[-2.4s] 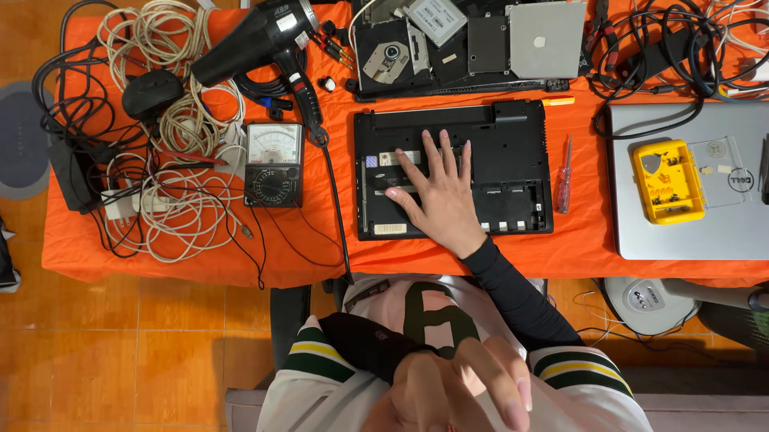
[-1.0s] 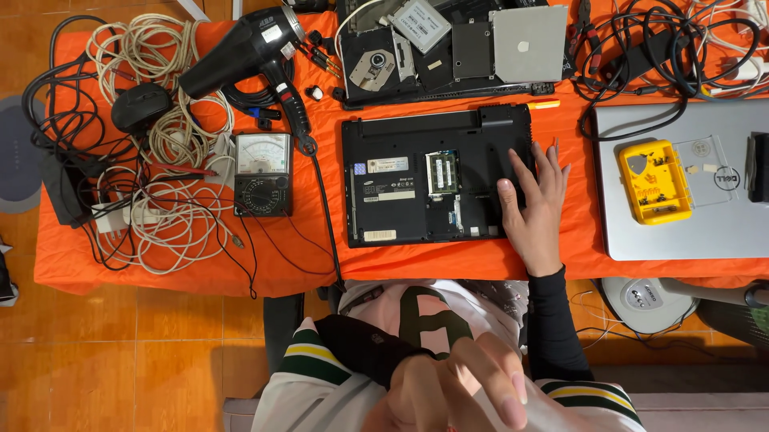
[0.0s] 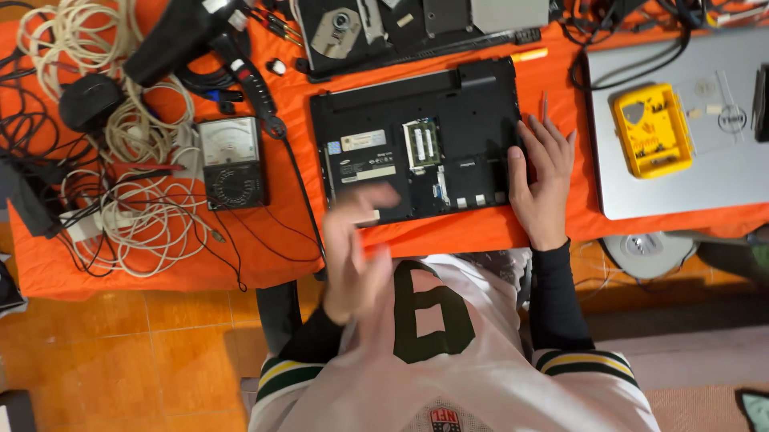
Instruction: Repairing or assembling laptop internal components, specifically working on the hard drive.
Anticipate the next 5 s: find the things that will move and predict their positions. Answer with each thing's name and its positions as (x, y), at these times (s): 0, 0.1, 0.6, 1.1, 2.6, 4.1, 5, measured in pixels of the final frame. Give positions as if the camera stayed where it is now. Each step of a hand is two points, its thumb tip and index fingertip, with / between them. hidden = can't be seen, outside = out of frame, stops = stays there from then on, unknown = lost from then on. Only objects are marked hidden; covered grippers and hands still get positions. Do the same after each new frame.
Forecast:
left hand: (384, 245)/(372, 213) (361, 188)/(343, 164) (360, 173)/(323, 145) (398, 196)/(341, 146) (345, 116)/(326, 139) (325, 111)/(323, 107) (313, 97)/(316, 103)
right hand: (515, 150)/(520, 125) (511, 150)/(516, 124) (507, 153)/(519, 118) (505, 183)/(514, 139) (518, 92)/(513, 83) (502, 84)/(509, 92) (514, 63)/(512, 65)

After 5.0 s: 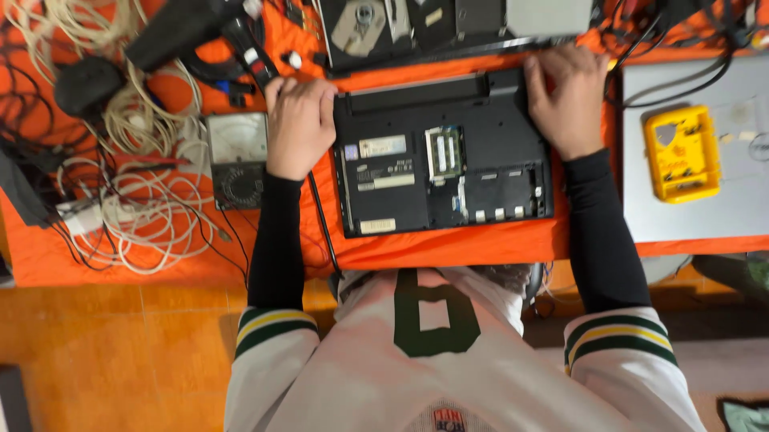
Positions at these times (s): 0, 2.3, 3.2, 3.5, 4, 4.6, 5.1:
left hand: (329, 90)/(331, 96) (326, 87)/(321, 96) (333, 92)/(326, 96) (331, 94)/(324, 94) (334, 95)/(323, 86) (326, 81)/(317, 72) (327, 72)/(316, 64)

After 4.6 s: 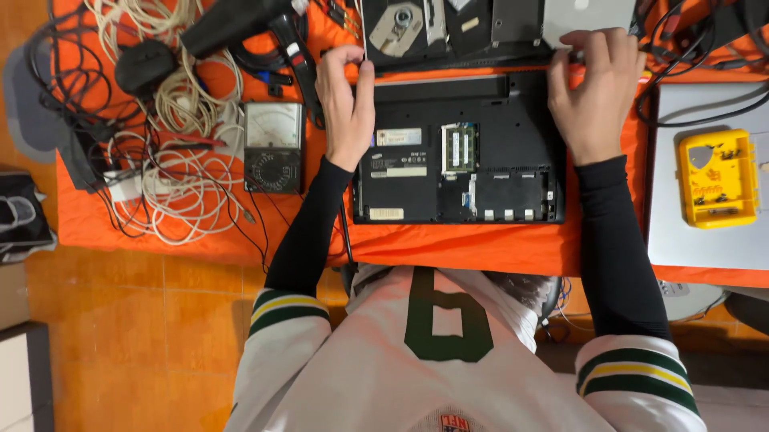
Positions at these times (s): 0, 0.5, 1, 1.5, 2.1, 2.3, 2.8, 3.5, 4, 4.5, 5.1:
silver SSD with white label: hidden outside outside (420, 41) (388, 36) (399, 42) (385, 57) (439, 61) (480, 27) (506, 7) (504, 9)
black hard drive caddy: (517, 20) (517, 20) (517, 20) (517, 20) (517, 20) outside outside (465, 3) (442, 25) (429, 14) (430, 27)
left hand: (370, 66)/(362, 57) (372, 57)/(363, 49) (376, 49)/(363, 24) (430, 74)/(417, 9) (407, 58)/(363, 7) (413, 64)/(379, 12) (386, 77)/(388, 19) (450, 92)/(427, 23) (452, 81)/(428, 11) (371, 33)/(408, 3) (390, 38)/(424, 9)
right hand: (567, 67)/(567, 54) outside outside (442, 91)/(454, 23) (521, 29)/(541, 9) (520, 38)/(532, 32) (503, 54)/(510, 50) (478, 83)/(491, 21) (468, 85)/(500, 5) (487, 60)/outside (488, 64)/outside

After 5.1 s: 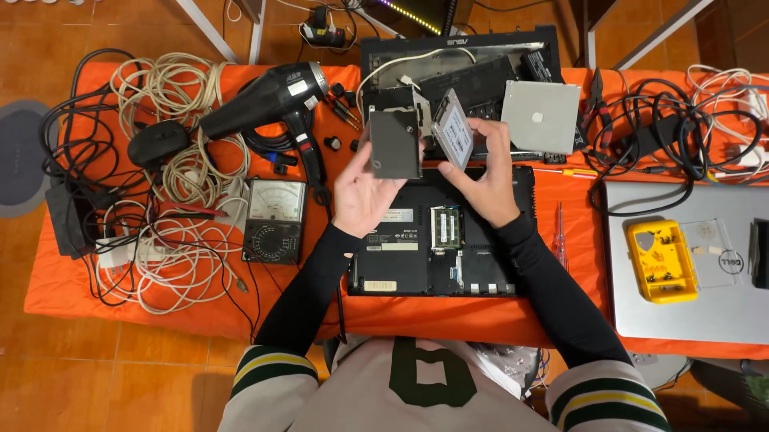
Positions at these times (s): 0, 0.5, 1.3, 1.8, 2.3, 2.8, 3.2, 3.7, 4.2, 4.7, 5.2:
silver SSD with white label: (453, 130) (435, 149) (426, 161) (425, 160) (425, 165) (424, 168) (424, 168) (422, 167) (413, 164) stops
black hard drive caddy: (394, 144) (386, 163) (392, 149) (392, 148) (390, 150) (395, 155) (396, 156) (398, 155) (393, 148) (380, 141) (382, 139)
left hand: (363, 142)/(392, 123) (352, 143)/(379, 117) (409, 180)/(387, 118) (409, 187)/(394, 122) (404, 188)/(399, 121) (408, 195)/(404, 123) (413, 195)/(405, 129) (419, 189)/(405, 133) (409, 174)/(396, 129) (395, 159)/(392, 127) (395, 161)/(397, 128)
right hand: (442, 167)/(468, 124) (430, 183)/(450, 138) (428, 196)/(443, 147) (424, 200)/(440, 146) (425, 201)/(439, 146) (425, 204)/(436, 148) (425, 205)/(435, 149) (424, 210)/(430, 151) (423, 208)/(424, 152) (566, 346)/(550, 335) (669, 415)/(665, 407)

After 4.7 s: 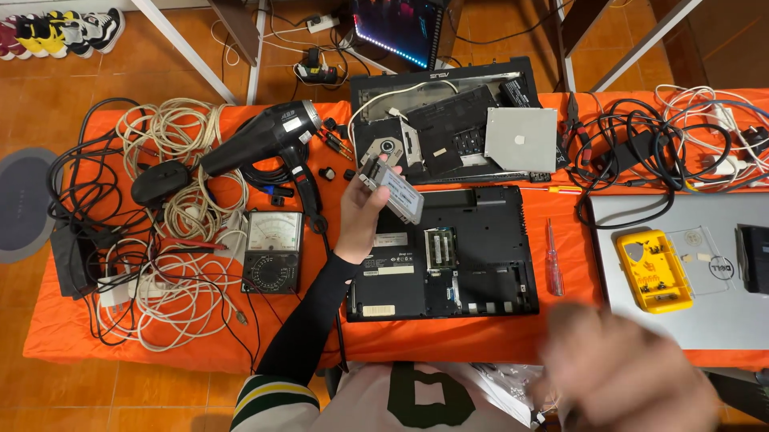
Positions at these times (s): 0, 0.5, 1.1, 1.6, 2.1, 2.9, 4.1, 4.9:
silver SSD with white label: (398, 193) (399, 194) (400, 196) (402, 216) (405, 222) (402, 214) (407, 216) (408, 213)
black hard drive caddy: (370, 173) (371, 172) (371, 173) (384, 213) (389, 219) (389, 210) (399, 216) (400, 213)
left hand: (385, 189)/(382, 159) (386, 191)/(386, 160) (381, 191)/(387, 161) (372, 196)/(398, 184) (380, 205)/(410, 193) (390, 216)/(412, 189) (396, 211)/(412, 183) (396, 210)/(411, 184)
right hand: (536, 353)/(526, 345) (651, 423)/(650, 416) (642, 386)/(668, 387) (413, 272)/(402, 174) (413, 269)/(396, 175) (415, 263)/(399, 176) (414, 260)/(397, 169) (412, 260)/(398, 169)

